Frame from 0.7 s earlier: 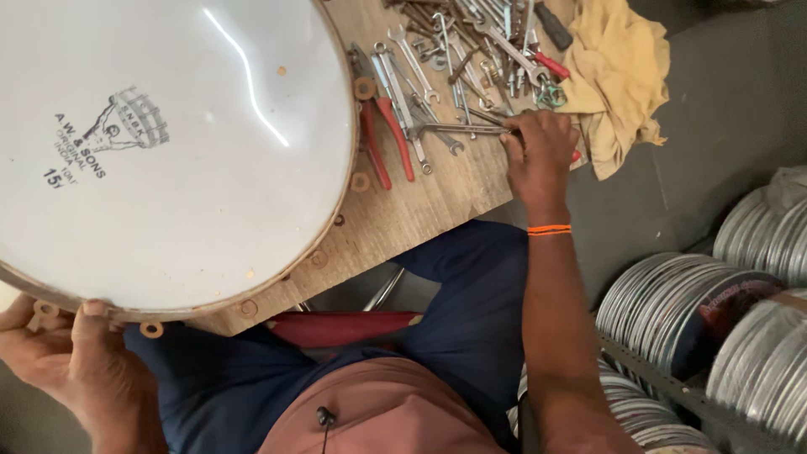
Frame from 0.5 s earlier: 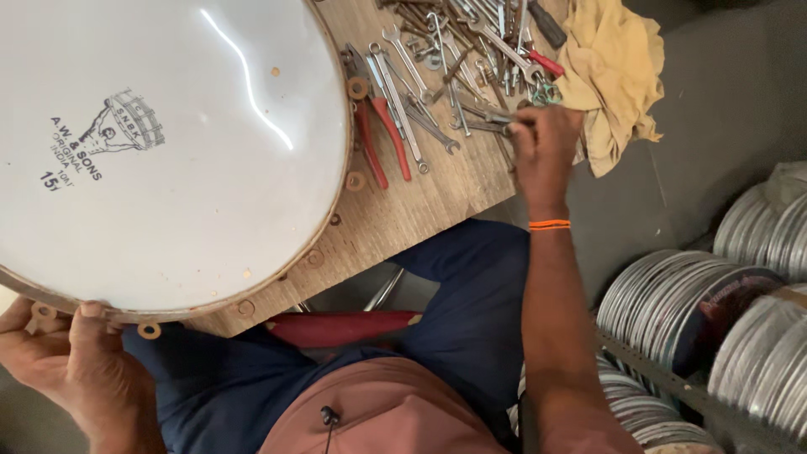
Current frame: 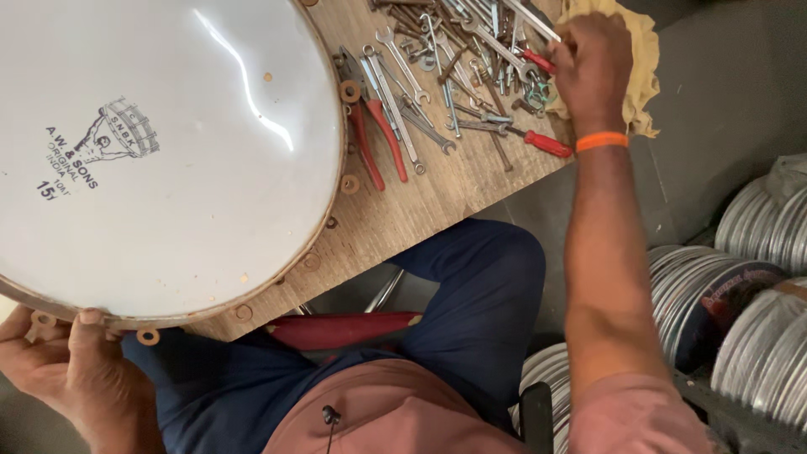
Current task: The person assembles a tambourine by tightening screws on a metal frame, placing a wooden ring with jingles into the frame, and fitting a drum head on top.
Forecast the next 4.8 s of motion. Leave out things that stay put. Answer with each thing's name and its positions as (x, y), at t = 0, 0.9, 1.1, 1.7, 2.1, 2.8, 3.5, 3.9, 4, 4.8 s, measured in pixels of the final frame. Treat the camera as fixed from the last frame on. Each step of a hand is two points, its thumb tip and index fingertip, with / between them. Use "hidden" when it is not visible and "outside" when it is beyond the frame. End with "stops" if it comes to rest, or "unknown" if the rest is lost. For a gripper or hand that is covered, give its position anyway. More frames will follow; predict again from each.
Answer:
long chrome ring spanner: (532, 19) (561, 31) stops
small red-handled screwdriver: (536, 59) (536, 59) (536, 59) (511, 87) (512, 82) stops
small dark steel spanner: (429, 129) (429, 129) (429, 129) (429, 129) (484, 119) (485, 112) (481, 142) stops
left hand: (97, 308)/(43, 305) (94, 310)/(30, 294) (97, 305)/(46, 300) (105, 305)/(43, 299) (107, 304)/(42, 298) (100, 301)/(43, 297) (101, 296)/(39, 297) (102, 296)/(48, 297) stops
right hand: (561, 46)/(567, 45) (421, 125)/(430, 75) (427, 127)/(419, 83) (486, 127)/(502, 92) (477, 127)/(497, 78) (498, 109)/(503, 96) (466, 55)/(479, 36) (467, 71)/(468, 52) (470, 68)/(473, 52) (476, 93)/(469, 80)

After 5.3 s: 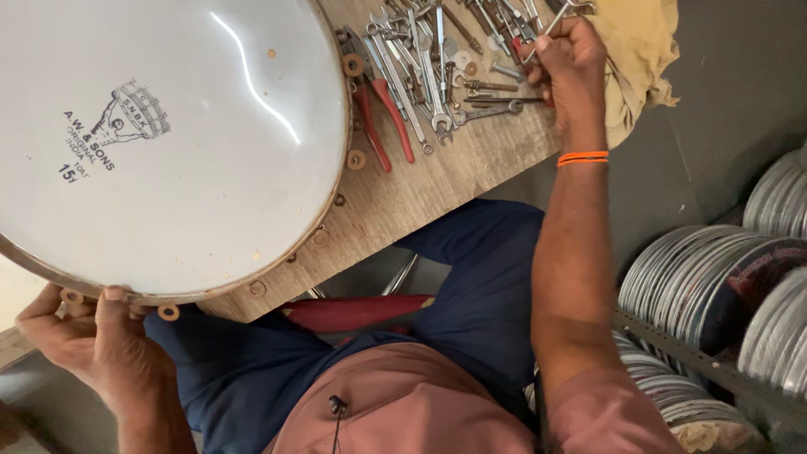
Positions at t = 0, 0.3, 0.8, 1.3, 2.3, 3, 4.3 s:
small red-handled screwdriver: (518, 49) (518, 49) (518, 49) (518, 49) (508, 68) hidden hidden
thin chrome spanner: (550, 28) (533, 21) hidden hidden hidden hidden hidden
right hand: (543, 37)/(545, 35) (531, 27)/(532, 23) (496, 42)/(476, 16) (533, 40)/(519, 20) (537, 45)/(543, 19) (499, 19)/outside unknown

